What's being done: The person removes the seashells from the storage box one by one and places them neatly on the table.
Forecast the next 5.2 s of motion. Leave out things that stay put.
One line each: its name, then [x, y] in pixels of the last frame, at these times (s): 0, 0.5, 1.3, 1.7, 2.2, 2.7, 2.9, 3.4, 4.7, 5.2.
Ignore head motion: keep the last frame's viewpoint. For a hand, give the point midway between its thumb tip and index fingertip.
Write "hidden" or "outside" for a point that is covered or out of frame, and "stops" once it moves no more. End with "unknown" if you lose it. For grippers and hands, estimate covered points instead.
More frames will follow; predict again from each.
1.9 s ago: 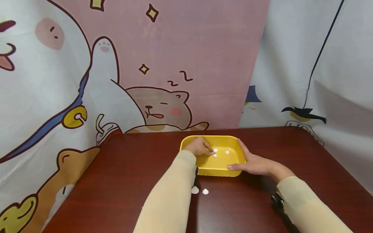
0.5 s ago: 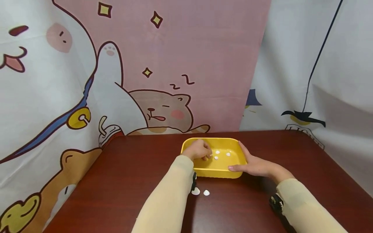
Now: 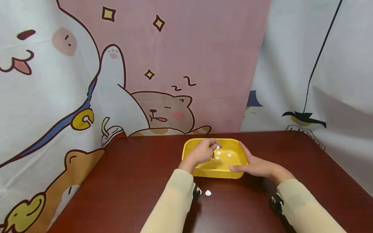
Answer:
small white seashell: [218, 147] [217, 162] [211, 175] [211, 180] [214, 182] [218, 194] [221, 194] [217, 193] stops
left hand: [223, 148] [226, 164] [218, 173] [217, 181] [221, 184] [224, 196] [226, 196] [222, 195] [215, 154] [215, 156]
right hand: [241, 155] [241, 155] [240, 154] [241, 154] [241, 154] [241, 154] [241, 154] [240, 155] [235, 153] [234, 151]

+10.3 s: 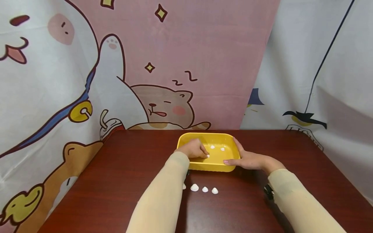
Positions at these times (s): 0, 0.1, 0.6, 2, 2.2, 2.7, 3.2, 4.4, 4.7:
small white seashell: [208, 156] [207, 154] [207, 155] [206, 154] [208, 154] [208, 144] [222, 177] [226, 193] [226, 194]
left hand: [212, 157] [212, 156] [211, 158] [210, 156] [211, 156] [213, 146] [228, 178] [230, 194] [230, 195]

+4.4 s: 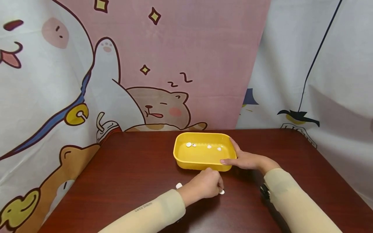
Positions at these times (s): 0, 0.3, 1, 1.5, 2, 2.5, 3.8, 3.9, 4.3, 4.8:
small white seashell: [219, 149] [219, 149] [219, 149] [219, 149] [219, 149] [219, 149] [216, 153] stops
left hand: [226, 192] [226, 193] [227, 155] [218, 144] [215, 146] [226, 142] [220, 155] stops

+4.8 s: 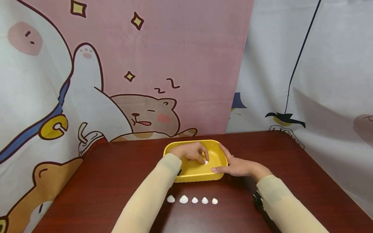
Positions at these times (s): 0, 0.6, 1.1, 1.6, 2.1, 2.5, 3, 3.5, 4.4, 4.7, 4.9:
small white seashell: [206, 162] [211, 161] [215, 161] [211, 163] [209, 162] [209, 163] [210, 151] [207, 158] [219, 190] [223, 200] [223, 199]
left hand: [210, 163] [211, 164] [217, 162] [214, 164] [213, 164] [213, 165] [215, 152] [213, 161] [229, 205] stops

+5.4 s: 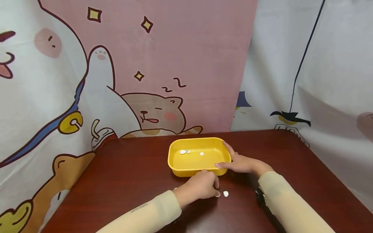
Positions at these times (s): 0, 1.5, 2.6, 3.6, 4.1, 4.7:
left hand: [222, 195] [231, 198] [210, 146] [211, 149] [206, 156] [207, 160]

